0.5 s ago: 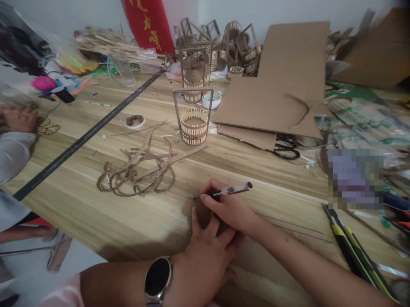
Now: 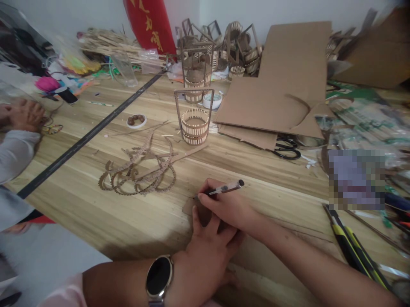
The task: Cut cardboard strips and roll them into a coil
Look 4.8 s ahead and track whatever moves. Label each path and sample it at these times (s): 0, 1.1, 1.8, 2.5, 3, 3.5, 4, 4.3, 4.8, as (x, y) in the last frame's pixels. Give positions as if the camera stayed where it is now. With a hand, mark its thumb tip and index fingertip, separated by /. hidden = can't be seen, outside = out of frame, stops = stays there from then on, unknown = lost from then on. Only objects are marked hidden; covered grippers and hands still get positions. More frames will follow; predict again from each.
black and clear pen: (220, 190) (341, 251) (323, 233) (307, 216) outside (248, 185) (218, 185) (233, 189) (356, 229)
long narrow cardboard strip: (259, 234) (251, 228) (249, 231) (248, 228) (246, 227) (254, 229) (258, 235) (258, 234) (249, 228)
left hand: (243, 284)/(247, 231) (240, 290)/(244, 231) (261, 293)/(268, 228) (256, 289)/(266, 225) (255, 293)/(267, 227) (256, 288)/(266, 228) (250, 268)/(246, 226) (258, 287)/(263, 226) (256, 291)/(266, 229)
right hand: (202, 196)/(202, 199) (298, 232)/(288, 229) unknown

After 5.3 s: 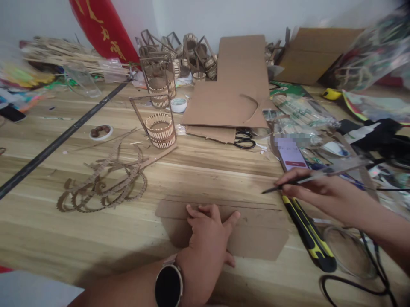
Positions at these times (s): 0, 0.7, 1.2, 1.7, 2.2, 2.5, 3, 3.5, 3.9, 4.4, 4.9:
black and clear pen: (311, 177) (187, 183) (233, 186) (358, 196) (232, 170) (233, 165) stops
yellow and black utility knife: (306, 229) (306, 229) (306, 229) (306, 229) (306, 229) (306, 229) (328, 233) (288, 231) (259, 214) (227, 199) (220, 199)
long narrow cardboard strip: (222, 216) (230, 219) (226, 217) (221, 215) (222, 195) (215, 185) stops
wide cardboard piece with angled corners: (224, 229) (224, 229) (224, 229) (224, 229) (224, 229) (224, 229) (221, 230) (214, 228) (215, 219) stops
left hand: (233, 272)/(234, 213) (232, 263)/(229, 212) (233, 272)/(236, 213) (233, 270)/(233, 212) (213, 207)/(213, 205) (211, 181)/(213, 173) (225, 264)/(222, 212) (211, 261)/(213, 208) (205, 250)/(212, 199) (201, 176)/(202, 158) (203, 177)/(202, 158)
right hand: (277, 187)/(273, 188) (177, 194)/(172, 197) (219, 197)/(215, 199) (317, 202)/(306, 200) (252, 174)/(252, 168) (294, 199)/(299, 198) (303, 209)/(300, 207) (269, 202)/(263, 212) (249, 204)/(247, 213) (221, 201)/(223, 201) (220, 202)/(223, 203)

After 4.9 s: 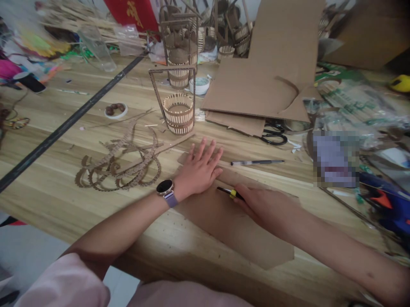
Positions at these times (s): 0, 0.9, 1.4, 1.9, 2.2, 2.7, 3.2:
yellow and black utility knife: (242, 200) (230, 191) (232, 193) (235, 195) (235, 195) (237, 196) (238, 197)
right hand: (236, 199)/(239, 200) (247, 196)/(237, 198) unknown

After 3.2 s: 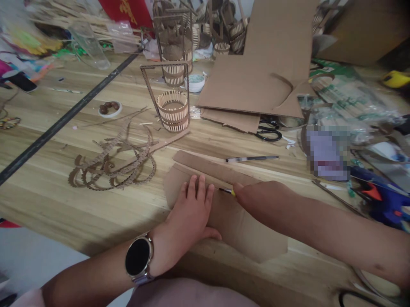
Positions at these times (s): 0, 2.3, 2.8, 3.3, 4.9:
yellow and black utility knife: (234, 194) (300, 230) hidden hidden (224, 189)
right hand: (254, 198)/(238, 195) (334, 238)/(297, 227) unknown

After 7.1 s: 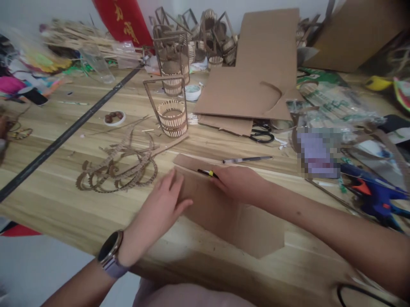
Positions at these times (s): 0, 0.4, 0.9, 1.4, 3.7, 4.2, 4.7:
yellow and black utility knife: (214, 176) (211, 184) (206, 184) (205, 184) (202, 184) (208, 187) (220, 193)
wide cardboard piece with angled corners: (224, 213) (240, 226) stops
left hand: (189, 200)/(183, 178) (202, 219)/(197, 196) (202, 220)/(194, 189) (203, 220)/(194, 189) stops
right hand: (213, 179)/(215, 178) (211, 187)/(214, 185) (210, 184)/(212, 186) (209, 186)/(211, 187) (218, 188)/(213, 191) (230, 193)/(218, 193) (246, 201)/(229, 200)

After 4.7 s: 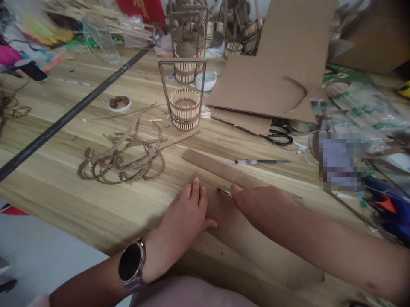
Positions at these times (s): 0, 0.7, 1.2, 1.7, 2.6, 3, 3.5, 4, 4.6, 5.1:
yellow and black utility knife: (230, 194) (266, 215) (220, 182) (214, 183) (210, 180) (208, 179) (207, 179) (205, 178) (205, 178) hidden
left hand: (210, 224)/(203, 187) (209, 222)/(203, 188) (211, 223)/(202, 188) (211, 223)/(202, 187) (215, 229)/(205, 195) (208, 225)/(202, 204) (209, 225)/(201, 189) stops
right hand: (258, 206)/(238, 203) (294, 221)/(272, 220) (224, 186)/(227, 185) (233, 187)/(227, 192) unknown

